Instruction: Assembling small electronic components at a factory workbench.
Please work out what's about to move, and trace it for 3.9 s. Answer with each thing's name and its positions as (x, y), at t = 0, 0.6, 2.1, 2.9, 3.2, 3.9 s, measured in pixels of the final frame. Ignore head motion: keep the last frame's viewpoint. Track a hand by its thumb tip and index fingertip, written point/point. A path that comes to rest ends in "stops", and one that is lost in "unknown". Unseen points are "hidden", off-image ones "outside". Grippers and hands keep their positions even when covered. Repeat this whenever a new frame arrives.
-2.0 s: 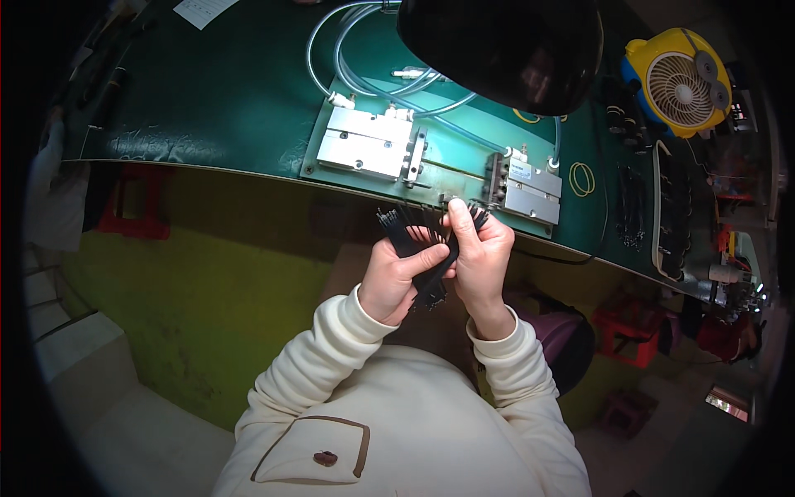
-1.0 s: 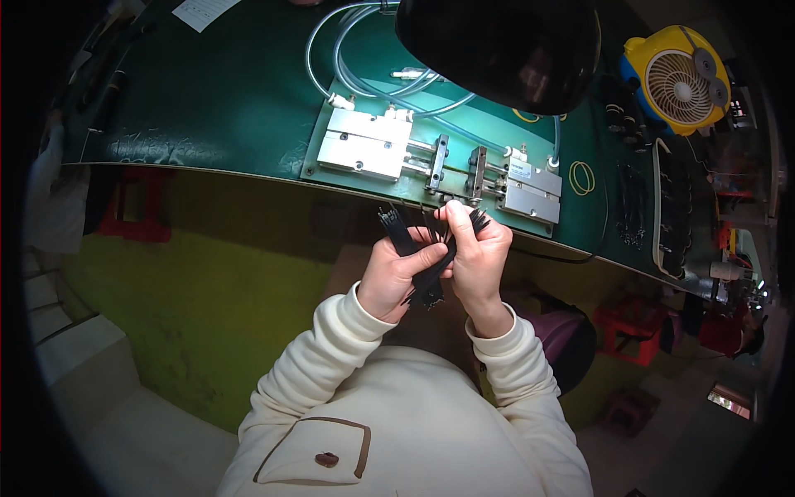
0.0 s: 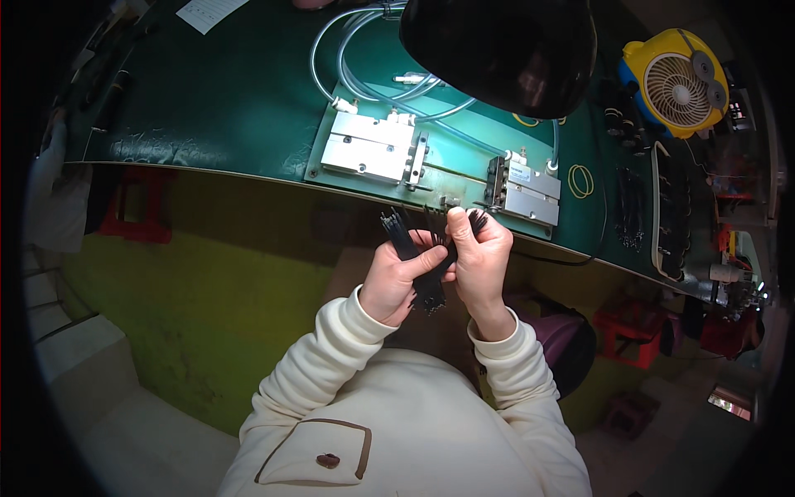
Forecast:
bundle of black wires: (420, 252) (421, 252) (419, 250) (463, 348) (429, 345) (432, 282)
right hand: (456, 211)/(442, 222) (458, 206)/(441, 216) (454, 199)/(440, 214) (494, 305)/(482, 318) (464, 298)/(451, 306) (460, 239)/(452, 244)

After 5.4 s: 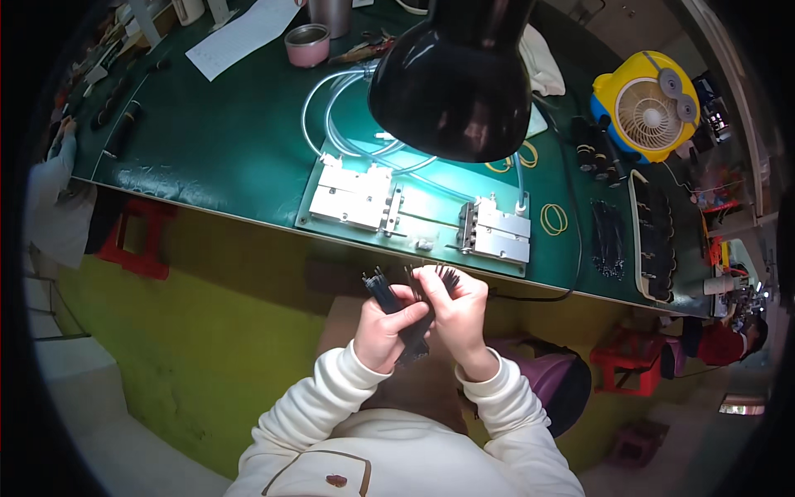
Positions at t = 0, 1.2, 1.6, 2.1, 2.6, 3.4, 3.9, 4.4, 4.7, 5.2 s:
right hand: (425, 270)/(414, 276) (427, 256)/(415, 261) (428, 255)/(416, 262) (428, 255)/(417, 267) (427, 255)/(415, 264) (423, 257)/(410, 270) (428, 251)/(413, 263) stops

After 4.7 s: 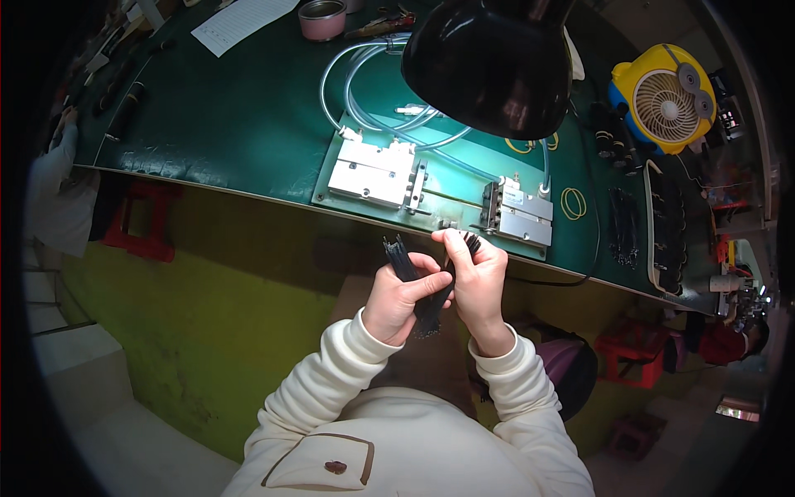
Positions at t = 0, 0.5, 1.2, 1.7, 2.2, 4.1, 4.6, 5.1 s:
right hand: (453, 232)/(437, 241) (454, 229)/(441, 255) (447, 247)/(439, 253) stops

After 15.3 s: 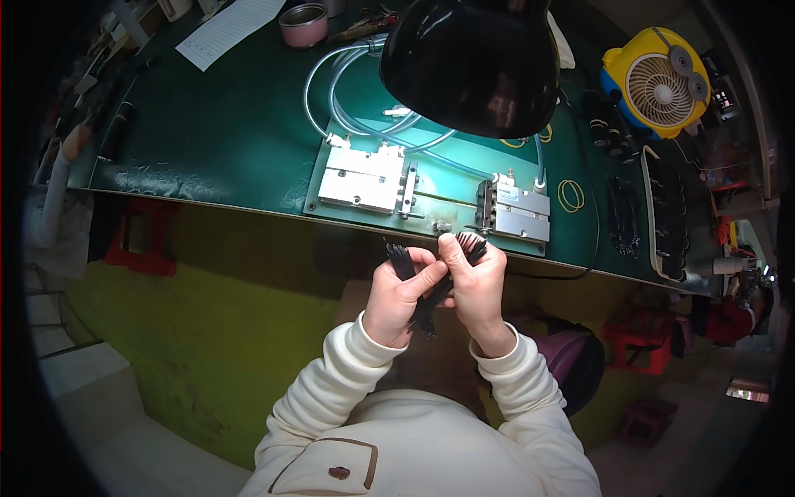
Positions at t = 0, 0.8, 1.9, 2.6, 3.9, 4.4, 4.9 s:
bundle of black wires: (421, 286) (422, 275) (393, 372) (430, 389) (434, 287) (435, 276) (435, 275)
left hand: (443, 264)/(440, 266) (445, 259)/(441, 260) (409, 375)/(415, 382) (439, 402)/(439, 400) (440, 291)/(445, 275) (441, 281)/(444, 269) unknown
right hand: (447, 237)/(436, 247) (449, 228)/(437, 239) (449, 397)/(439, 384) (427, 392)/(413, 398) (447, 255)/(436, 260) (448, 238)/(434, 243) (449, 236)/(436, 244)

